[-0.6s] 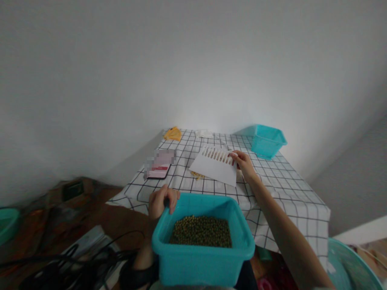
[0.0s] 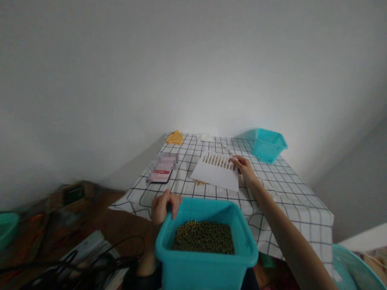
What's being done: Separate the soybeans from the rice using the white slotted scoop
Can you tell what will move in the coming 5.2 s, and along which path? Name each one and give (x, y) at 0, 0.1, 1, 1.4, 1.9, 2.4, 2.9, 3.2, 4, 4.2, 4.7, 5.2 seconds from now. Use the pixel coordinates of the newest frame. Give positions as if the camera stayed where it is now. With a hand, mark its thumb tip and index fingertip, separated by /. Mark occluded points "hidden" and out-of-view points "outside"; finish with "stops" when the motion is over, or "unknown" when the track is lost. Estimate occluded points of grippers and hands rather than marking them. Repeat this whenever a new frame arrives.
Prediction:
white slotted scoop: (216, 171) (217, 169) (216, 172) (216, 173) (216, 172) (216, 174) (215, 176) (215, 176) (215, 178) (215, 176) (213, 181) (214, 181)
right hand: (232, 158)/(231, 164) (232, 158)/(232, 163) (230, 159)/(231, 165) (230, 160)/(231, 166) (231, 159)/(231, 165) (229, 160)/(231, 167) (228, 161)/(230, 168) (228, 162)/(231, 168) (227, 163)/(230, 169) (228, 161)/(231, 169) (224, 167)/(226, 173) (225, 166)/(228, 172)

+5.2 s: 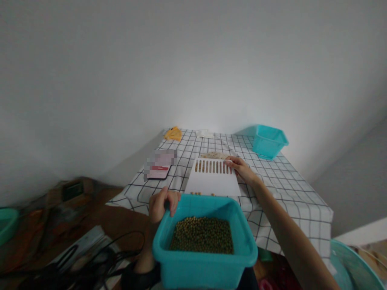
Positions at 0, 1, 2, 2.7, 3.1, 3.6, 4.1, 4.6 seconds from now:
white slotted scoop: (213, 177) (212, 173) (216, 165) (221, 160) (226, 156) (221, 161) stops
right hand: (225, 162)/(227, 169) (226, 159)/(228, 165) (232, 154)/(230, 159) (238, 152)/(236, 156) (243, 151)/(240, 155) (237, 151)/(235, 155) stops

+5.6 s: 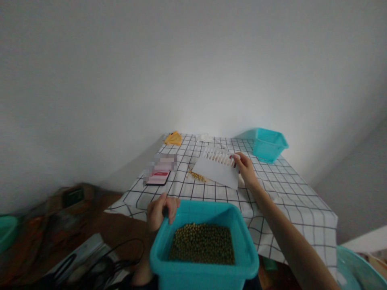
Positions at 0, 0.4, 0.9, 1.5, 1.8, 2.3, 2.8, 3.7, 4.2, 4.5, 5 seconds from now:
white slotted scoop: (217, 168) (217, 169) (215, 171) (215, 171) (216, 169) (215, 174) (212, 182) (211, 177) (211, 181) (214, 172) (213, 175)
right hand: (233, 155)/(230, 160) (232, 156)/(229, 161) (231, 157)/(228, 162) (232, 157)/(229, 162) (233, 156)/(231, 161) (229, 160)/(231, 166) (225, 169)/(226, 173) (225, 165)/(227, 169) (224, 168)/(225, 172) (229, 161)/(230, 167) (226, 163)/(227, 167)

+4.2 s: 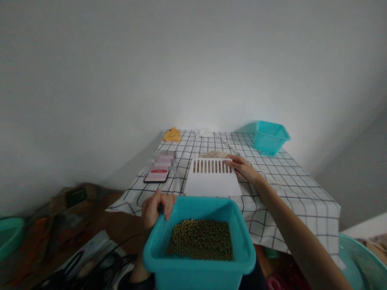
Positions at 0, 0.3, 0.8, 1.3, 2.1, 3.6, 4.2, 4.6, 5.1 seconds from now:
white slotted scoop: (212, 176) (215, 167) (213, 170) (218, 164) (217, 164) (208, 178) (216, 164) (214, 168) (217, 164)
teal plastic bin with soybeans: (200, 243) (201, 245) (201, 245) (201, 244) (201, 246) (202, 245) (204, 244) (209, 245) (209, 244)
left hand: (160, 188)/(164, 216) (161, 188)/(164, 217) (160, 190)/(164, 218) (159, 190)/(164, 218) (160, 190)/(165, 220) (160, 191)/(165, 219) (163, 190)/(167, 219) (165, 189)/(171, 220) (166, 190)/(171, 221)
right hand: (225, 162)/(226, 167) (230, 155)/(231, 161) (227, 157)/(228, 162) (233, 152)/(233, 156) (233, 151)/(231, 155) (221, 163)/(222, 170) (231, 152)/(232, 158) (228, 155)/(230, 159) (232, 152)/(232, 156)

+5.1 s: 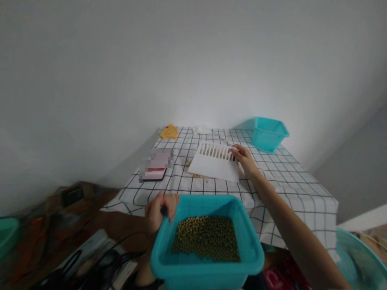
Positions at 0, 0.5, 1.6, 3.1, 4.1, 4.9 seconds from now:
white slotted scoop: (215, 161) (213, 164) (213, 176) (217, 162) (213, 164) (213, 164)
teal plastic bin with soybeans: (207, 242) (206, 241) (206, 243) (199, 244) (199, 242) (199, 241)
left hand: (163, 189)/(168, 219) (161, 191)/(167, 219) (162, 191)/(168, 218) (156, 190)/(161, 220) stops
right hand: (231, 149)/(231, 153) (228, 150)/(229, 156) (224, 160)/(227, 165) (231, 148)/(230, 153) (229, 149)/(226, 154) (228, 150)/(228, 157)

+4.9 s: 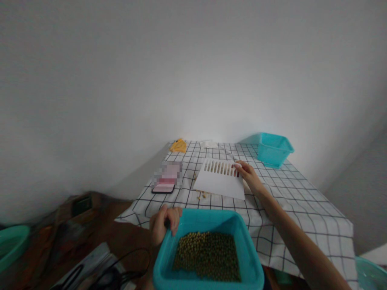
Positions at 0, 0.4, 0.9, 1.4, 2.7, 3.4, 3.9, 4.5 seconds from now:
right hand: (235, 165)/(234, 172) (235, 165)/(234, 172) (234, 166)/(234, 173) (233, 167)/(233, 171) (229, 171)/(230, 176) (231, 171)/(232, 175) (238, 162)/(237, 166) (236, 163)/(236, 166)

